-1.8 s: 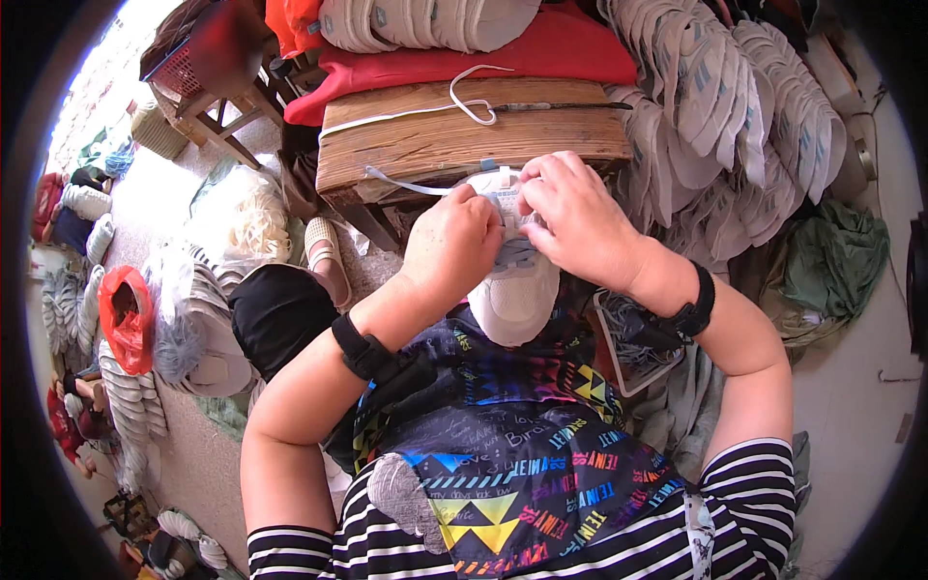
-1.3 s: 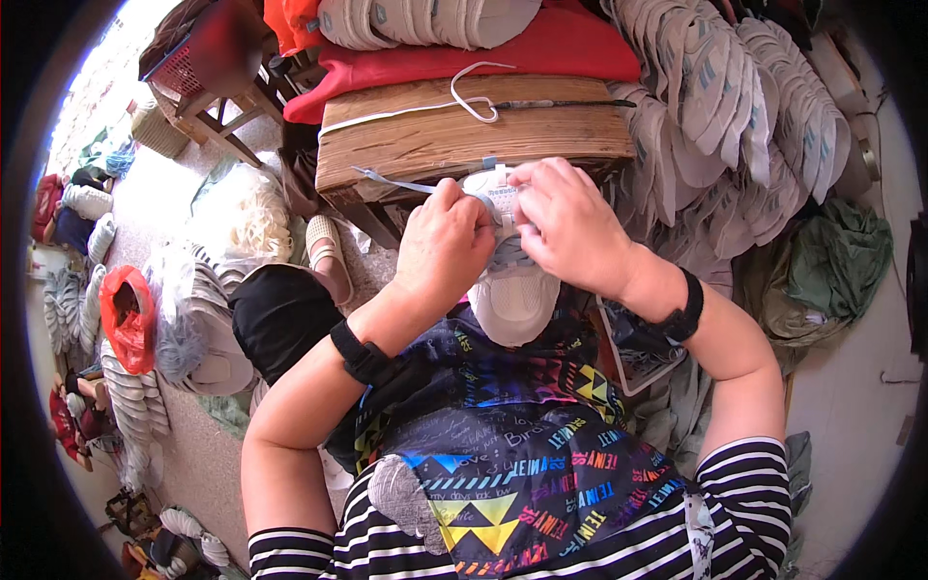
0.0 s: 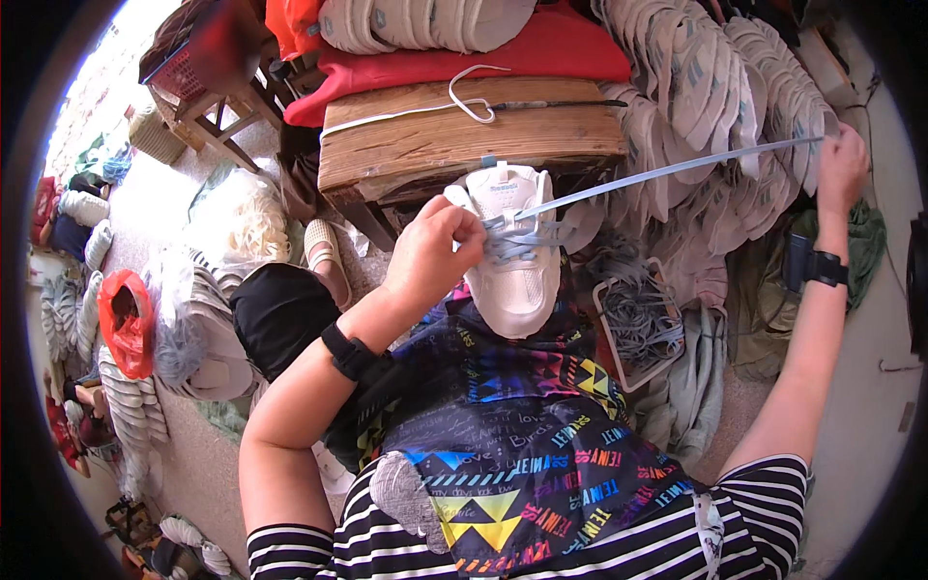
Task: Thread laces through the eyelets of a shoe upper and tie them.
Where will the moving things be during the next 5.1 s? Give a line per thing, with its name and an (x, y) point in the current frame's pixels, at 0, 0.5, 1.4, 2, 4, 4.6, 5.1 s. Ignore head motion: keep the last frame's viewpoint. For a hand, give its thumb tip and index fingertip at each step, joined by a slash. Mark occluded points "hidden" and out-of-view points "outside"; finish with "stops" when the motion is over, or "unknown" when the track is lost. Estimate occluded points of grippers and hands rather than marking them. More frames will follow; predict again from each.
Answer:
light blue shoelace: (518, 232) (510, 233) (501, 236) stops
left hand: (476, 240)/(471, 233) (474, 232)/(473, 212) (345, 205)/(341, 198) (241, 196)/(239, 189) (450, 212)/(447, 234) (471, 234)/(456, 242) (472, 236)/(478, 219)
right hand: (836, 134)/(841, 122) (643, 176)/(644, 164) (533, 242)/(537, 230) (547, 207)/(535, 199) (513, 217)/(523, 210) (522, 213)/(523, 211) (525, 216)/(527, 209)

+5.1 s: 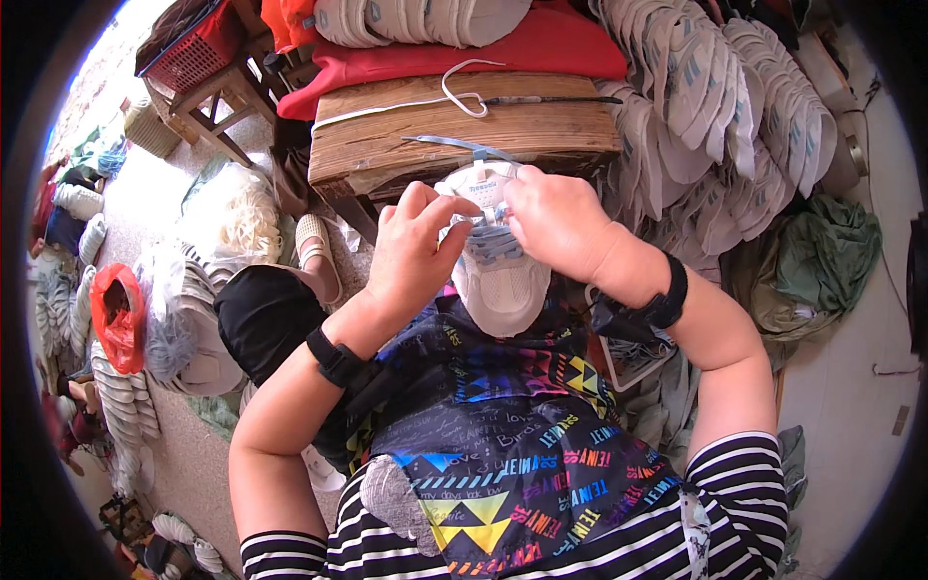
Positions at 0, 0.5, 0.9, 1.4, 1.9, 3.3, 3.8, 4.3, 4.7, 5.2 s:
left hand: (463, 231)/(469, 214) (453, 220)/(457, 209) (463, 221)/(468, 212) (473, 224)/(476, 219) (448, 219)/(444, 230) (138, 272)/(140, 262) (418, 204)/(428, 195) (452, 232)/(447, 229) (457, 224)/(450, 208) (450, 236)/(450, 219)
right hand: (517, 212)/(519, 205) (514, 218)/(514, 210) (515, 216)/(519, 206) (513, 221)/(520, 214) (498, 218)/(511, 217) (769, 202)/(769, 188) (541, 203)/(538, 205) (538, 212)/(543, 207) (537, 216)/(523, 199) (528, 219)/(529, 208)

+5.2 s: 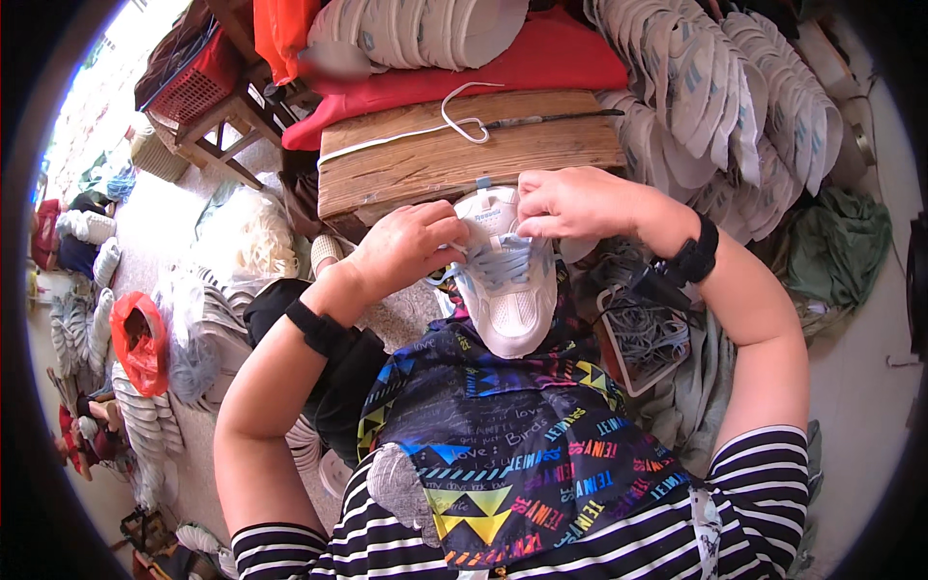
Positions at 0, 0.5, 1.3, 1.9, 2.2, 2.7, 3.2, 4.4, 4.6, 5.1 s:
left hand: (459, 260)/(458, 244) (479, 228)/(478, 230) (374, 174)/(398, 176) (466, 258)/(461, 253) (467, 246)/(460, 248) (375, 192)/(385, 173) (234, 213)/(236, 188) (442, 228)/(443, 229) (458, 243)/(453, 245) (455, 247)/(456, 264)
right hand: (533, 241)/(534, 229) (504, 208)/(510, 212) (549, 102)/(528, 114) (686, 58)/(667, 56) (787, 62)/(772, 52) (526, 240)/(526, 222) (536, 234)/(535, 222) (546, 224)/(550, 229) (541, 227)/(547, 230) (533, 228)/(542, 227)

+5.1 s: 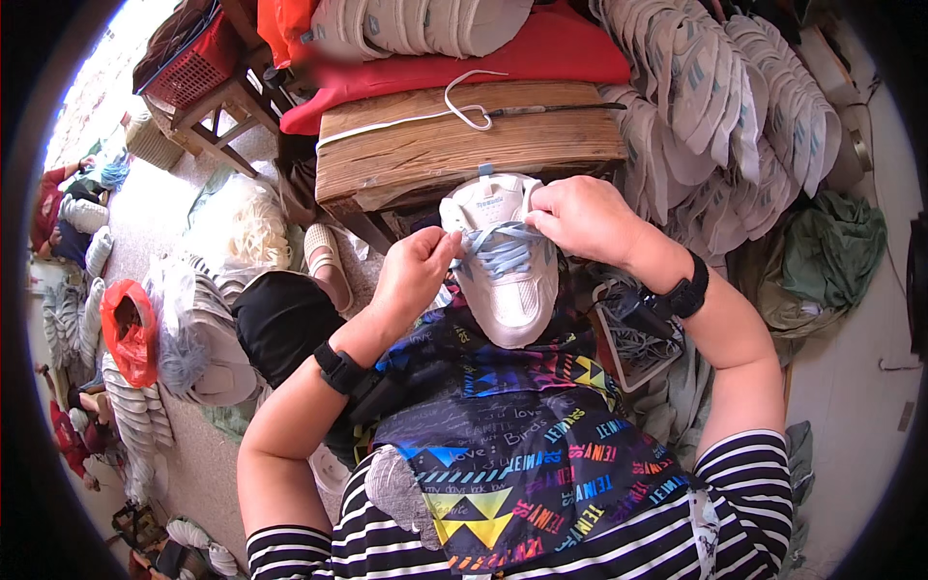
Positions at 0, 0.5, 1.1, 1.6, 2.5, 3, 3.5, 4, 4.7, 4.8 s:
left hand: (454, 237)/(454, 255) (458, 225)/(449, 251) (460, 228)/(447, 252) (455, 229)/(446, 219) (457, 231)/(459, 216) (451, 242)/(452, 223) (496, 205)/(485, 194) (459, 214)/(455, 204) (444, 234)/(440, 242) (442, 249)/(433, 255)
right hand: (534, 219)/(543, 218) (531, 231)/(529, 223) (534, 227)/(527, 217) (529, 229)/(526, 216) (538, 224)/(536, 211) (526, 232)/(524, 221) (535, 239)/(539, 224) (546, 225)/(541, 209) (541, 209)/(534, 198) (539, 216)/(535, 203)

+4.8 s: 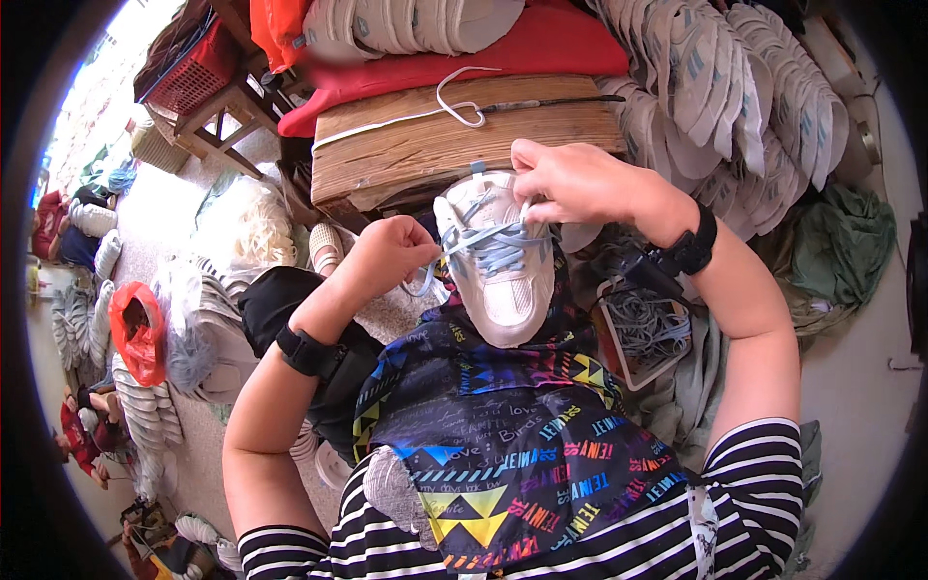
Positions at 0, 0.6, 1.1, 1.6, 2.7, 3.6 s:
light blue shoelace: (493, 244) (496, 247) (468, 247) (495, 241) stops
left hand: (438, 248)/(429, 254) (489, 183)/(500, 188) (367, 148)/(401, 152) (410, 168)/(430, 170) (329, 192)/(350, 192) (439, 225)/(448, 242)
right hand: (534, 213)/(530, 200) (465, 145)/(468, 146) (481, 214)/(473, 206) (547, 140)/(543, 126) (608, 132)/(599, 118) (535, 203)/(535, 188)

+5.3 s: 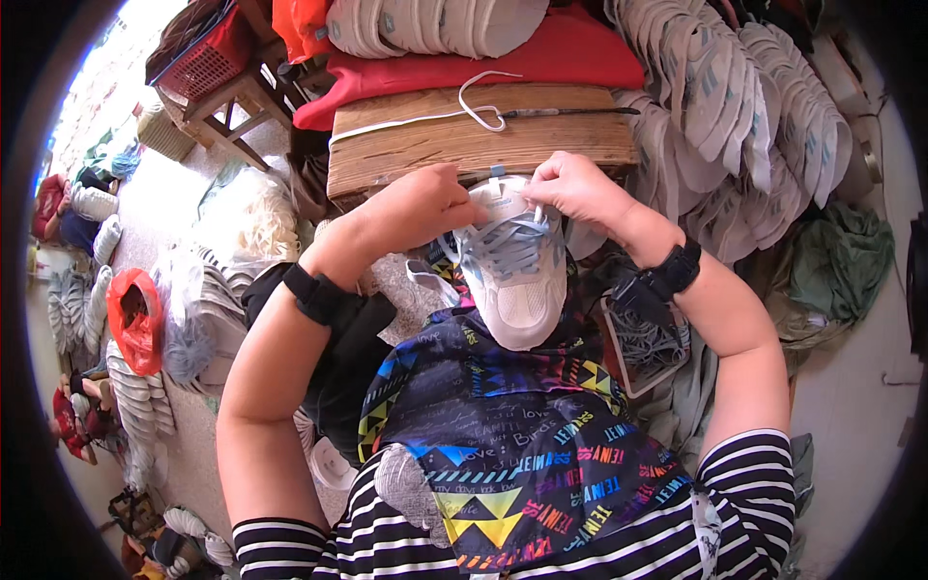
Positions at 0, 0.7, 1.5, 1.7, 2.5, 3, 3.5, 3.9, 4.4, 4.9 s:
white shoe upper with blue trim: (512, 262) (515, 262) (512, 265) (510, 266) (518, 270) (508, 264) (516, 363) (516, 363) (516, 363) (518, 350)
white shoe upper with blue trim: (432, 283) hidden hidden hidden (452, 299) (326, 283) (439, 285) (509, 239) (516, 247) (515, 251)
left hand: (467, 223)/(460, 217) (484, 261)/(473, 241) (452, 271)/(448, 257) (444, 246)/(455, 241) (437, 292)/(430, 265) (329, 303)/(327, 287) (452, 387)/(481, 375) (421, 216)/(409, 181) (510, 197)/(482, 154) (503, 202)/(484, 203)
right hand: (526, 202)/(534, 210) (538, 245)/(540, 224) (571, 245)/(566, 234) (574, 240)/(562, 229) (583, 253)/(578, 249) (520, 205)/(508, 209) (469, 260)/(433, 249) (563, 232)/(529, 226) (586, 181)/(580, 171) (549, 188)/(546, 172)

